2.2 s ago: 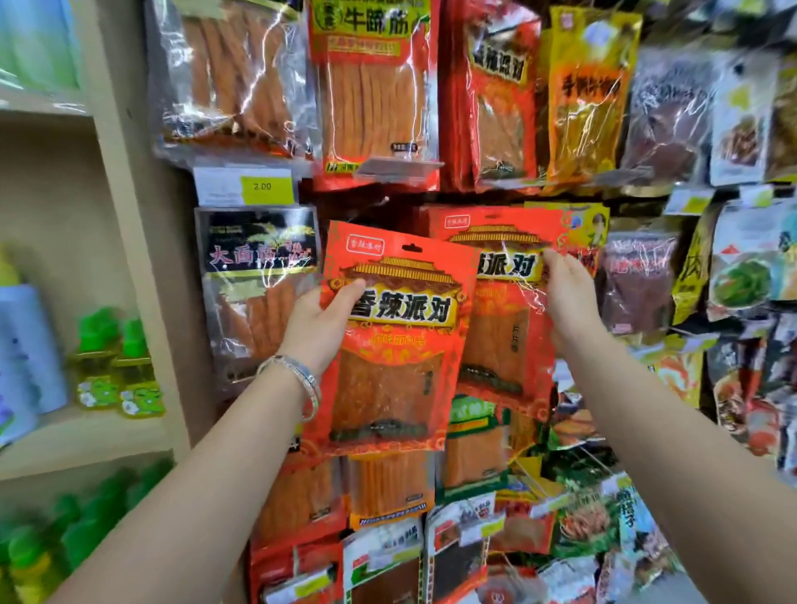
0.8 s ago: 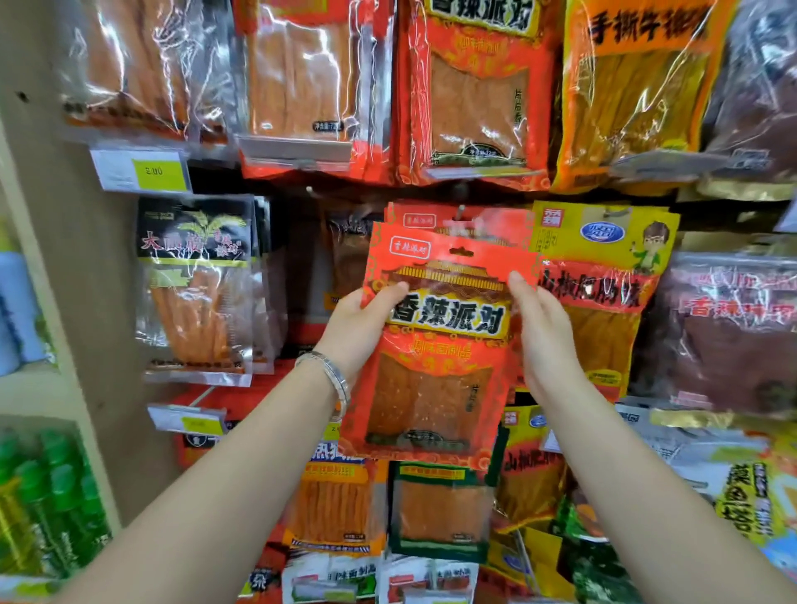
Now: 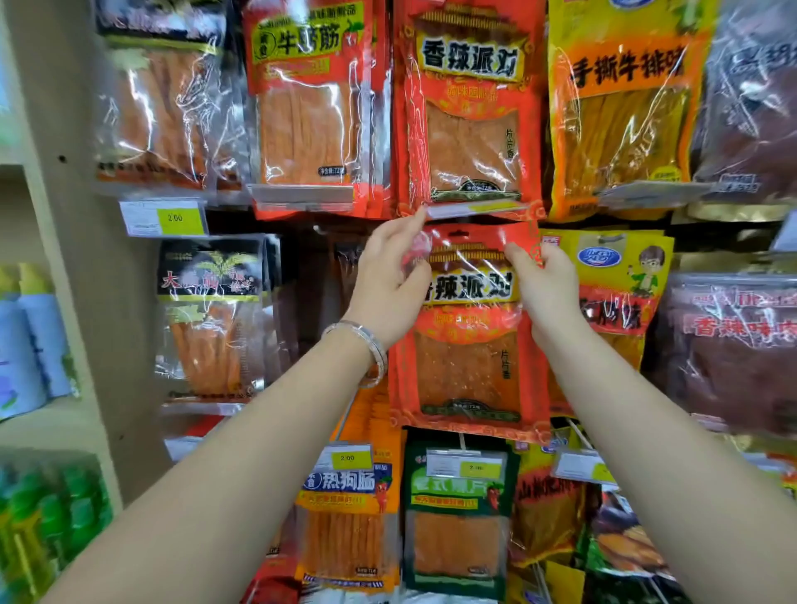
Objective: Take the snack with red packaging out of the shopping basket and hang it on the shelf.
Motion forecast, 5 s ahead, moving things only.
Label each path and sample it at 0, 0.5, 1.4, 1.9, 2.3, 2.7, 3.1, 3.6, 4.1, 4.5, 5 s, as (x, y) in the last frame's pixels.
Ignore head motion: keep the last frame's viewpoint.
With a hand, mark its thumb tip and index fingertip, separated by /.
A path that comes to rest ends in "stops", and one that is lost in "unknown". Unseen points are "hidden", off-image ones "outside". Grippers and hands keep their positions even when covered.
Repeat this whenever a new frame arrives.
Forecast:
red spicy snack packet: (470, 330) (459, 331) (452, 318) (314, 375) stops
left hand: (418, 261)/(421, 206) (417, 350)/(419, 309) (409, 377)/(416, 336) outside outside outside outside outside outside outside outside
right hand: (509, 240)/(512, 260) (500, 322)/(529, 269) (445, 366)/(455, 332) outside outside outside outside outside outside outside outside

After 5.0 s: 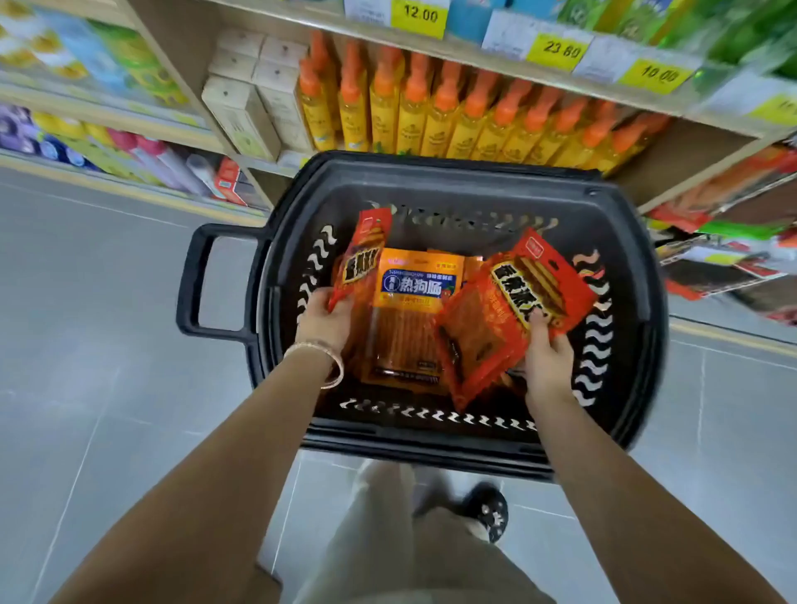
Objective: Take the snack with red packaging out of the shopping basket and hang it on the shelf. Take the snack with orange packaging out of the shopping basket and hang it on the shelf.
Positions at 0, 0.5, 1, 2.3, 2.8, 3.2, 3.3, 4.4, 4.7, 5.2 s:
red spicy snack packet: (355, 286) outside hidden hidden hidden hidden hidden hidden hidden hidden
red spicy snack packet: (508, 314) outside hidden hidden hidden hidden hidden hidden hidden hidden
left hand: (346, 296)/(348, 292) (733, 347)/(686, 304) unknown
right hand: (533, 310)/(522, 320) outside unknown

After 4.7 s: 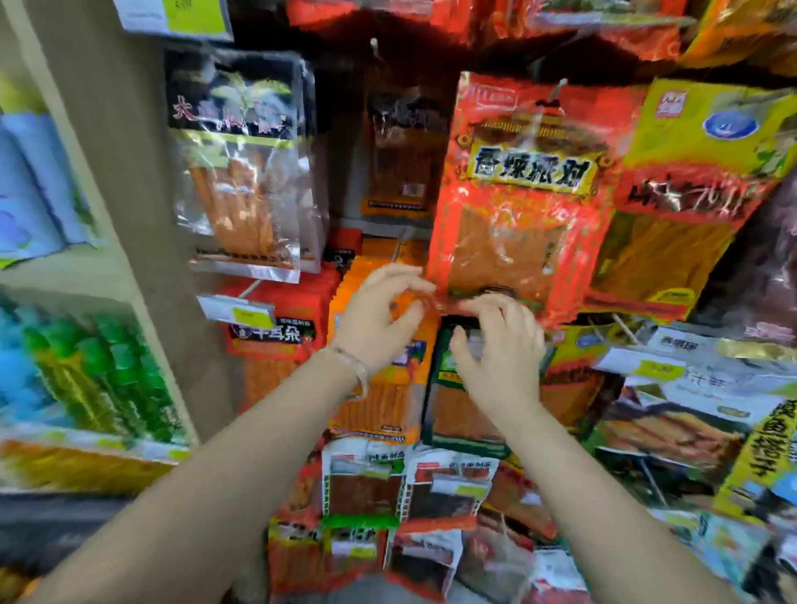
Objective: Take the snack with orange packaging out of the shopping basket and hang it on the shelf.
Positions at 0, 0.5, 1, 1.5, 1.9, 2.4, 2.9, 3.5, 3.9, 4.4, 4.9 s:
orange hot-dog snack packet: hidden hidden hidden outside outside outside outside outside outside outside (198, 266)
orange hot-dog snack packet: hidden hidden hidden outside outside outside outside (68, 603) (29, 538) (185, 440) (403, 235)
left hand: (414, 304)/(433, 287) outside outside outside outside outside outside outside outside outside (167, 185)/(157, 191)
right hand: (461, 328)/(464, 307) outside outside outside outside outside outside outside/(76, 602) (49, 516)/(59, 523) (241, 355)/(235, 358) (450, 114)/(455, 122)

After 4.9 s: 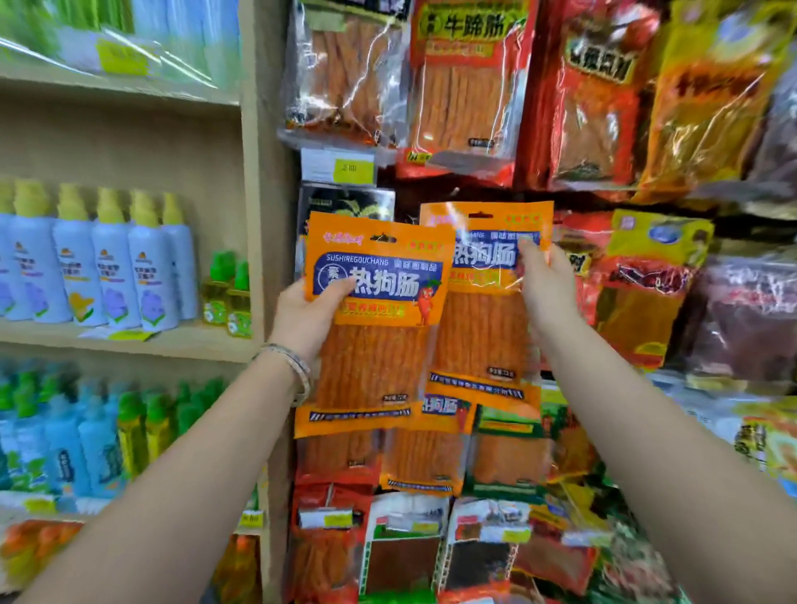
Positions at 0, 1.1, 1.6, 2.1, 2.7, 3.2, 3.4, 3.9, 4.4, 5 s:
orange hot-dog snack packet: (371, 326) (397, 293) (437, 294) (458, 285) (451, 278) (448, 271) (445, 266) (438, 252) (437, 278) (437, 278)
orange hot-dog snack packet: (486, 305) (467, 255) (452, 190) hidden hidden hidden hidden hidden hidden hidden
left hand: (352, 276)/(345, 279) (380, 247)/(375, 249) (411, 242)/(395, 221) (435, 199)/(420, 150) (432, 206)/(424, 150) (428, 309)/(425, 262) (432, 308)/(422, 262) (421, 287)/(419, 258) (428, 312)/(438, 293) outside
right hand: (521, 235)/(515, 237) (471, 223)/(486, 208) (480, 231)/(476, 248) (495, 214)/(495, 232) (484, 208)/(485, 222) (465, 288)/(480, 245) (461, 290)/(471, 250) (465, 269)/(456, 238) (469, 287)/(462, 273) outside

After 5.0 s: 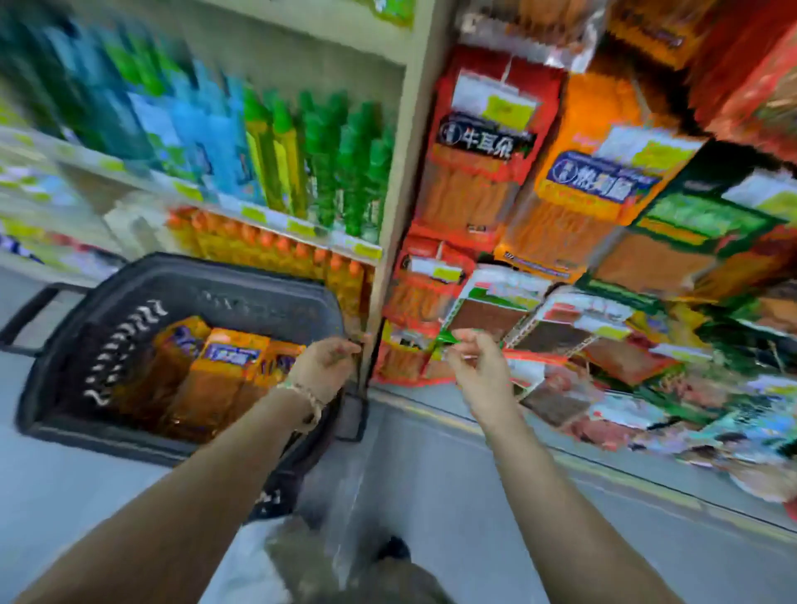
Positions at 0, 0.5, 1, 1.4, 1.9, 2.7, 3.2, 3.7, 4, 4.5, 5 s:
orange hot-dog snack packet: (218, 380) (218, 380) (218, 380) (218, 374) (210, 382) (198, 387) (167, 343) (216, 263) (324, 291) (516, 146) outside
orange hot-dog snack packet: (280, 371) (280, 371) (280, 371) (280, 371) (280, 371) (287, 393) (266, 362) (341, 321) (509, 364) outside outside
left hand: (347, 363)/(354, 356) (154, 402)/(163, 394) (168, 393)/(176, 391) (158, 393)/(166, 388) (195, 359)/(202, 372) (195, 378)/(187, 378) (160, 323)/(160, 331) (186, 255)/(188, 272) (295, 225)/(287, 243) outside/(536, 18) outside
right hand: (450, 355)/(449, 340) (236, 407)/(237, 398) (240, 399)/(249, 403) (233, 379)/(237, 385) (237, 374)/(233, 368) (272, 381)/(319, 392) (267, 372)/(273, 356) (360, 327)/(352, 333) (553, 346)/(533, 356) outside outside

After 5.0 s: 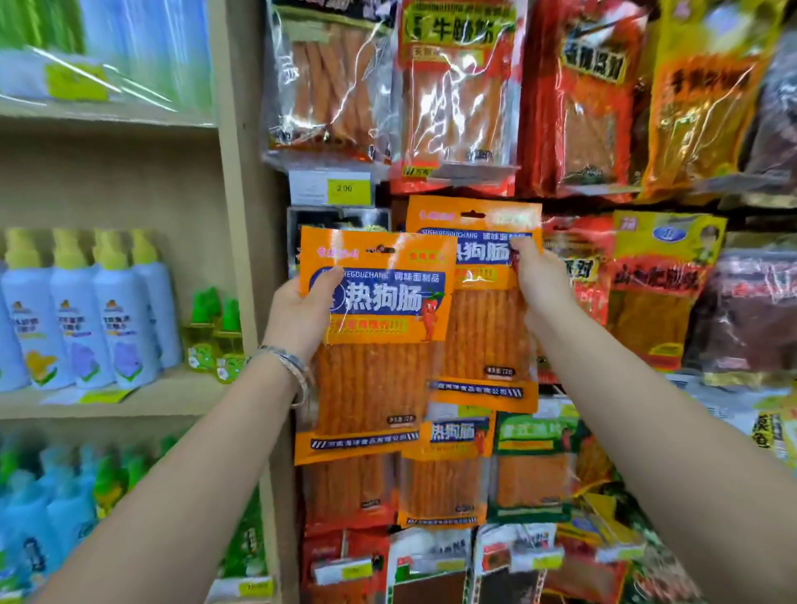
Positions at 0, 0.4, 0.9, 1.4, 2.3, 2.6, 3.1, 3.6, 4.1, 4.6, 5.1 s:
orange hot-dog snack packet: (371, 345) (386, 328) (387, 331) (393, 329) (450, 313) (472, 295) (462, 292) (452, 281) (432, 262) (433, 269) hidden
orange hot-dog snack packet: (483, 303) (471, 288) (477, 294) (469, 279) (460, 208) hidden hidden hidden hidden hidden hidden
left hand: (337, 264)/(343, 282) (355, 255)/(358, 269) (361, 262)/(361, 275) (362, 258)/(362, 273) (413, 249)/(409, 234) (438, 226)/(422, 168) (440, 233)/(426, 176) (434, 341)/(423, 283) (431, 323)/(413, 274) (432, 387)/(442, 365) outside
right hand: (508, 242)/(501, 259) (492, 232)/(487, 240) (491, 234)/(482, 244) (487, 219)/(496, 224) (489, 235)/(483, 252) (502, 211)/(499, 237) (491, 209)/(488, 232) (467, 307)/(474, 269) (460, 284)/(453, 253) (470, 348)/(463, 329) outside

